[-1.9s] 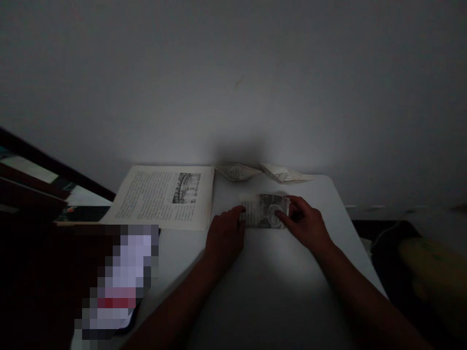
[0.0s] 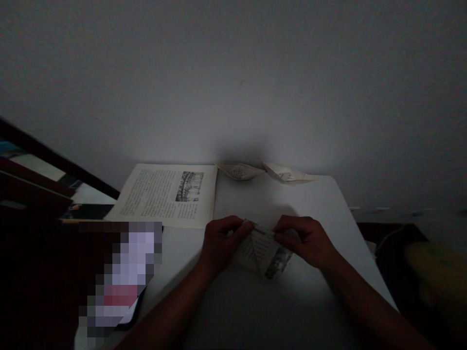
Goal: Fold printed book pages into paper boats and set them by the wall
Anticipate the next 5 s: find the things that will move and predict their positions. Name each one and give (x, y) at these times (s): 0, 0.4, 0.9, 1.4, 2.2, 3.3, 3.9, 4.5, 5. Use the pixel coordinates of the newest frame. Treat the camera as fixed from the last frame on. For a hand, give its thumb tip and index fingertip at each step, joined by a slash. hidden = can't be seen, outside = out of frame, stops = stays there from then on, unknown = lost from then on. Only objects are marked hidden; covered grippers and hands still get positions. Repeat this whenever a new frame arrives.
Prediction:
folded printed book page: (264, 250) (265, 264) (270, 271) (272, 257) (252, 218) (282, 206) (280, 217) (276, 212) (271, 208)
left hand: (251, 225)/(247, 236) (260, 233)/(257, 240) (264, 234)/(263, 241) (260, 237)/(259, 239) (216, 207)/(219, 209) (264, 234)/(260, 249) (269, 243)/(266, 263) (256, 230)/(249, 211) (252, 225)/(240, 205)
right hand: (276, 237)/(274, 237) (270, 244)/(272, 250) (266, 242)/(266, 246) (272, 235)/(274, 240) (285, 215)/(277, 210) (268, 231)/(267, 223) (281, 213)/(279, 212) (284, 211)/(279, 207) (277, 218)/(273, 210)

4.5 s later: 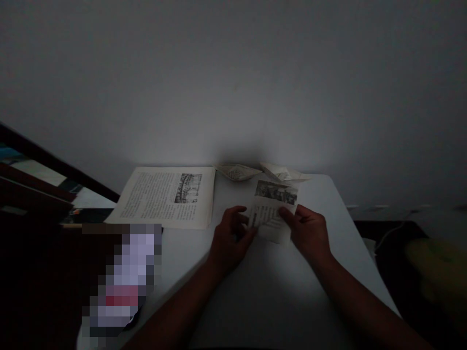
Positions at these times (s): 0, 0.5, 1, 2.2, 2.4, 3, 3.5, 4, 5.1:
folded printed book page: (273, 211) (268, 207) (267, 209) (255, 215) (259, 212) (261, 212) (263, 212) (272, 211) (272, 211)
left hand: (254, 229)/(246, 211) (250, 225)/(237, 205) (255, 227)/(245, 214) (243, 219)/(239, 218) (246, 221)/(244, 224) (236, 233)/(245, 229) (244, 227)/(242, 229) (253, 229)/(253, 219) (271, 254)/(266, 226)
right hand: (280, 210)/(276, 206) (274, 217)/(270, 209) (275, 221)/(270, 213) (265, 249)/(254, 246) (262, 252)/(253, 250) (260, 246)/(252, 240) (267, 228)/(267, 236) (275, 220)/(282, 233) (275, 215)/(281, 228)

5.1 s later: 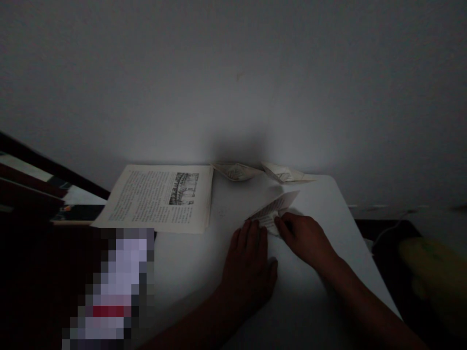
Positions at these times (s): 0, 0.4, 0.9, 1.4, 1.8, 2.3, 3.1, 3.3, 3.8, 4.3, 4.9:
left hand: (272, 261)/(267, 230) (272, 261)/(266, 231) (260, 252)/(254, 227) (256, 247)/(250, 222) (255, 246)/(248, 222) (255, 246)/(253, 223) stops

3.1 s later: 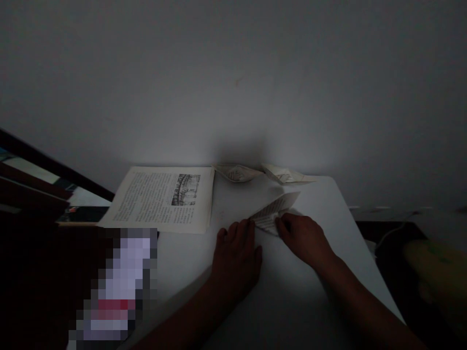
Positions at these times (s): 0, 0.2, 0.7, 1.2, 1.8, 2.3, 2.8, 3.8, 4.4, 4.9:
folded printed book page: (273, 215) (273, 215) (273, 215) (273, 215) (273, 214) (273, 215) (273, 216) (274, 216) (278, 233) (275, 242)
left hand: (257, 247)/(256, 225) (257, 247)/(255, 224) (257, 246)/(255, 224) (257, 245)/(252, 223) (257, 244)/(253, 224) (255, 246)/(257, 226) (257, 246)/(259, 227) (257, 247)/(261, 226) (254, 241)/(257, 230) (255, 239)/(253, 236)
right hand: (277, 219)/(284, 231) (278, 219)/(284, 232) (278, 219)/(284, 231) (277, 220)/(283, 230) (277, 219)/(283, 230) (277, 219)/(283, 229) (278, 220)/(283, 229) (278, 236)/(290, 240) (296, 234)/(311, 241) (284, 231)/(277, 211)

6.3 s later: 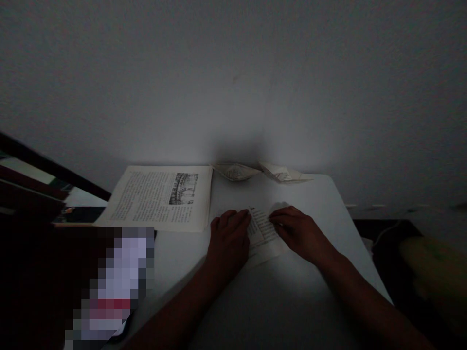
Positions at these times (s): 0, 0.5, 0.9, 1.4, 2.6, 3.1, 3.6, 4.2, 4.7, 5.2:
folded printed book page: (263, 237) (259, 240) (259, 240) (264, 237) (270, 241) (272, 239) (270, 240) (262, 247) (267, 244) (267, 242)
left hand: (243, 233)/(252, 217) (242, 235)/(254, 221) (248, 231)/(256, 220) (250, 237)/(260, 224) (248, 241)/(256, 217) (257, 234)/(257, 222) (259, 228)/(258, 220) (258, 227)/(261, 219) (257, 228)/(261, 218) (258, 229)/(262, 215)
right hand: (275, 226)/(266, 223) (266, 236)/(262, 221) (263, 233)/(253, 219) (273, 229)/(268, 219) (251, 208)/(260, 210) (252, 209)/(259, 210) (257, 210)/(260, 211) (261, 211)/(264, 214) (259, 208)/(263, 210) (267, 210)/(270, 211)

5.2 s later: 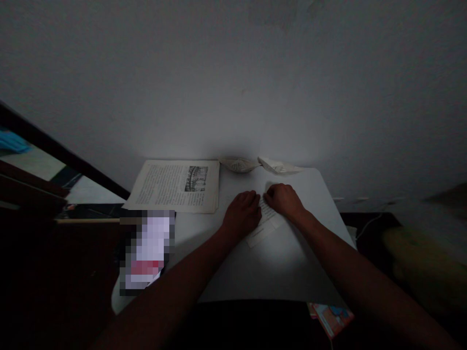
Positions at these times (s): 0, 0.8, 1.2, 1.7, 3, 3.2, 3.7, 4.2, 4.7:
left hand: (260, 209)/(263, 198) (261, 210)/(266, 198) (261, 211)/(266, 198) (262, 211)/(262, 195) (259, 211)/(263, 198) (260, 210)/(264, 196) (251, 211)/(256, 205) (243, 224)/(248, 221) (273, 234)/(267, 208)
right hand: (266, 195)/(269, 197) (291, 198)/(293, 200) (270, 198)/(272, 201) (274, 198)/(276, 200) (267, 223)/(261, 195) stops

